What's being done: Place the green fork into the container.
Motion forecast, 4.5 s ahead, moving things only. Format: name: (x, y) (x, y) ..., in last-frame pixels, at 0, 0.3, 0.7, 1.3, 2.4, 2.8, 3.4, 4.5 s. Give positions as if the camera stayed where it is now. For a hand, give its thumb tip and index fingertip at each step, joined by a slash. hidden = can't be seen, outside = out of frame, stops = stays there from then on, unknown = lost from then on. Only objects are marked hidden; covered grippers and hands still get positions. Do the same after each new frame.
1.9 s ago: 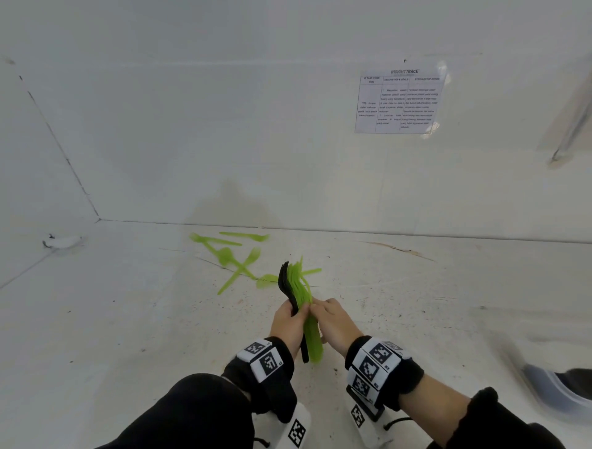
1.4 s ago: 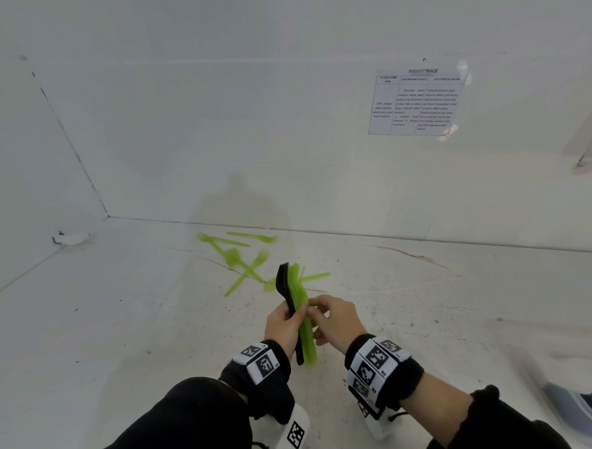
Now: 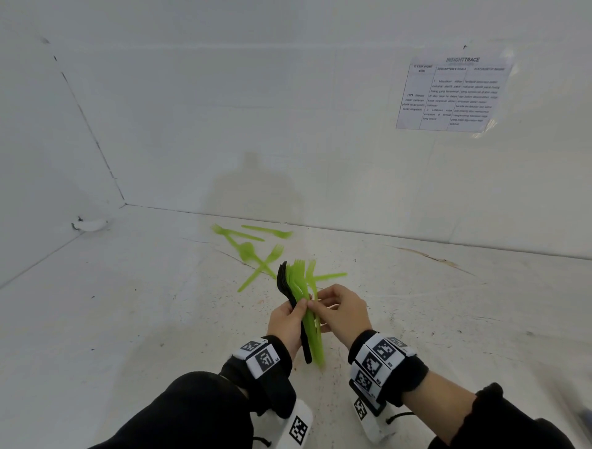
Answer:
bundle of green and black forks: (303, 310) (303, 312) (303, 313) (301, 311) (283, 307) (274, 305) (246, 300) (242, 288)
green plastic fork: (320, 278) (320, 278) (320, 278) (320, 278) (301, 304) (284, 308) hidden hidden
green plastic fork: (259, 261) (259, 261) (259, 261) (259, 261) (259, 261) (259, 261) (259, 261) (255, 234)
green plastic fork: (234, 243) (234, 243) (234, 243) (234, 243) (234, 243) (234, 243) (234, 243) (248, 234)
left hand: (303, 302)/(315, 301) (306, 303)/(316, 301) (304, 303)/(315, 300) (303, 300)/(313, 294) (292, 298)/(295, 293) (282, 299)/(286, 293) (257, 291)/(255, 288) (253, 280)/(249, 277)
right hand: (308, 300)/(316, 298) (308, 303)/(310, 301) (307, 308)/(311, 304) (306, 308)/(305, 305) (296, 291)/(293, 285) (288, 292)/(279, 289) (256, 254)/(261, 242) (250, 243)/(250, 240)

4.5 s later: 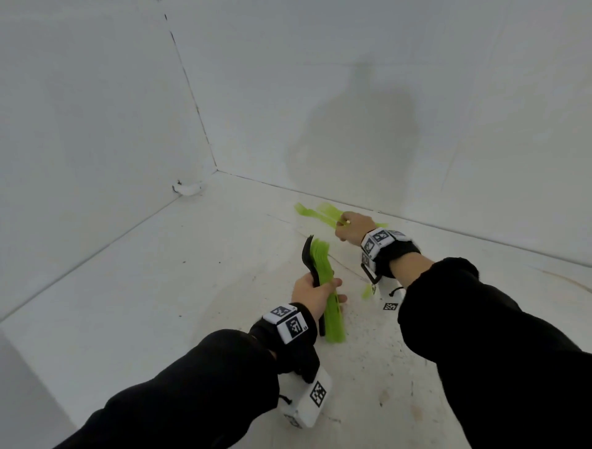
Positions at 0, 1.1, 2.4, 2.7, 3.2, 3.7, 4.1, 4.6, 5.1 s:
bundle of green and black forks: (326, 287) (348, 295) (377, 309) (370, 305) (360, 298) (352, 293) (342, 289) (328, 282) (334, 273)
green plastic fork: (369, 291) (369, 291) (369, 291) (369, 291) (369, 291) (369, 291) (369, 291) (380, 283) (379, 254)
green plastic fork: (344, 222) (373, 272) (398, 317) (390, 302) (385, 293) (366, 302) hidden hidden hidden
green plastic fork: (337, 223) (363, 269) hidden hidden hidden hidden hidden hidden hidden
left hand: (338, 280)/(335, 276) (360, 288)/(362, 287) (394, 307)/(390, 295) (385, 302)/(383, 291) (375, 295)/(375, 286) (366, 290)/(366, 280) (356, 285)/(357, 281) (344, 278)/(342, 273) (349, 269)/(347, 264)
right hand: (338, 234)/(338, 229) (361, 276)/(369, 271) (406, 304)/(395, 288) (391, 294)/(386, 285) (390, 287)/(377, 280) (373, 284)/(364, 276) (360, 285)/(355, 274) (371, 261)/(385, 260) (378, 250)/(379, 252)

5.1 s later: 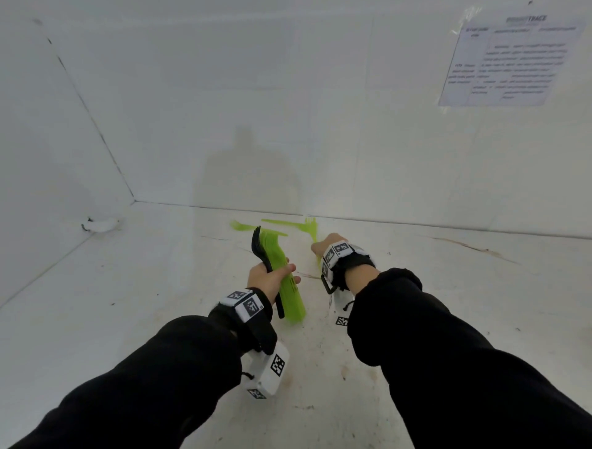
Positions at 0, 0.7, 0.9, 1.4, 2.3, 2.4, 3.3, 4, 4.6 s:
bundle of green and black forks: (280, 275) (276, 262) (276, 262) (276, 265) (266, 266) (264, 265) (340, 292) (440, 341) (466, 353)
green plastic fork: (316, 245) (287, 222) (289, 225) (282, 208) (274, 218) (278, 219) (365, 287) (456, 311) hidden
green plastic fork: (288, 223) (280, 222) (286, 233) (279, 211) (270, 219) (274, 219) (362, 288) hidden hidden
green plastic fork: (255, 229) (255, 229) (255, 229) (255, 229) (266, 223) (271, 222) (355, 286) hidden hidden
left hand: (294, 268)/(290, 264) (291, 257)/(287, 253) (290, 257)/(287, 252) (291, 260)/(287, 255) (278, 260)/(274, 256) (278, 258)/(274, 255) (352, 284)/(349, 283) (460, 334)/(447, 324) (480, 346)/(470, 334)
right hand: (314, 247)/(316, 249) (293, 232)/(296, 224) (298, 231)/(297, 229) (283, 219)/(286, 210) (272, 233)/(275, 233) (275, 230)/(275, 240) (364, 298)/(362, 303) (463, 320)/(446, 327) (499, 342)/(476, 325)

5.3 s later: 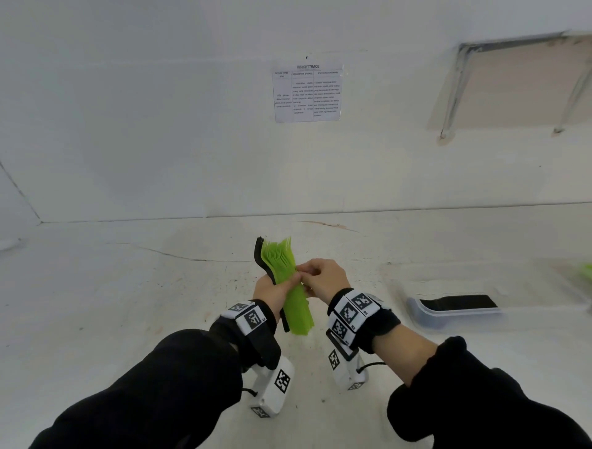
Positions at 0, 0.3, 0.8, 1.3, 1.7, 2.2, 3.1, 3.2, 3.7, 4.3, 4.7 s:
bundle of green and black forks: (286, 285) (305, 279) (374, 284) (417, 275) (431, 251) (417, 253) (416, 256) (417, 255) (423, 260) (421, 258) (413, 255)
left hand: (298, 276)/(296, 272) (322, 272)/(321, 270) (397, 277)/(395, 269) (432, 279)/(439, 271) (439, 258)/(447, 252) (433, 254)/(430, 246) (418, 234)/(429, 246) (415, 231)/(423, 246) (420, 247)/(428, 251) (418, 247)/(425, 250) (410, 246)/(420, 248)
right hand: (299, 273)/(296, 270) (316, 267)/(319, 259) (394, 273)/(360, 252) (445, 282)/(419, 255) (453, 230)/(452, 229) (426, 241)/(419, 241) (417, 250)/(409, 249) (418, 250)/(411, 252) (427, 252)/(424, 253) (417, 246)/(411, 246) (410, 244)/(404, 242)

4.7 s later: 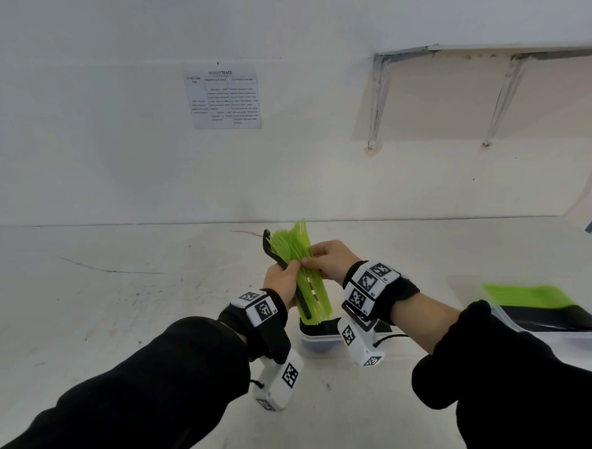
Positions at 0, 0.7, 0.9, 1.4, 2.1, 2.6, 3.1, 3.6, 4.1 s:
bundle of green and black forks: (302, 274) (302, 272) (302, 272) (305, 274) (300, 272) (298, 266) (290, 274) (290, 270) (295, 271)
left hand: (299, 264)/(307, 267) (302, 262)/(308, 264) (300, 258)/(309, 260) (303, 255)/(315, 257) (288, 247)/(303, 257) (278, 254)/(292, 256) (277, 257)/(291, 261) (270, 247)/(300, 258) (282, 251)/(304, 252)
right hand: (299, 261)/(298, 259) (300, 263)/(300, 256) (298, 261)/(299, 253) (300, 267)/(297, 260) (290, 268)/(284, 258) (285, 254)/(297, 242) (278, 270)/(282, 261) (275, 268)/(275, 261) (281, 259)/(285, 257)

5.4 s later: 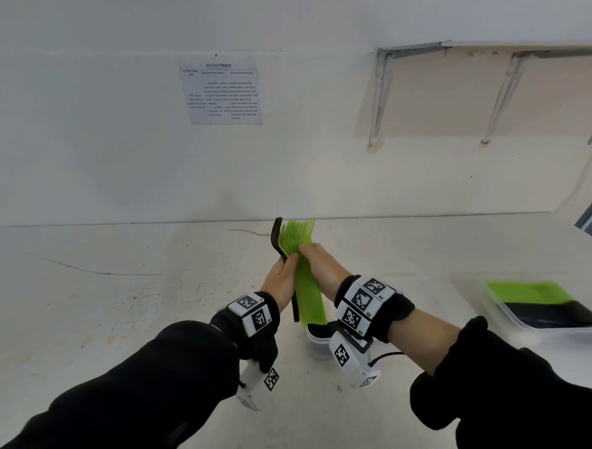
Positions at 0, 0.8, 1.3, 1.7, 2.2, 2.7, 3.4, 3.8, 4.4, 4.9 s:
bundle of green and black forks: (302, 270) (320, 269) (347, 264) (344, 288) (345, 288) (339, 300) (343, 306) stops
left hand: (298, 251)/(310, 250) (329, 260)/(342, 253) (333, 277)/(332, 270) (334, 286)/(343, 257) (348, 308)/(344, 255) (334, 345)/(304, 272) stops
right hand: (295, 242)/(293, 248) (295, 248)/(309, 249) (346, 267)/(366, 208) (354, 310)/(348, 283) (352, 300)/(349, 285) (361, 310)/(360, 289) (366, 328)/(357, 293) (377, 323)/(379, 290) (372, 326)/(394, 306) (364, 322)/(386, 308)

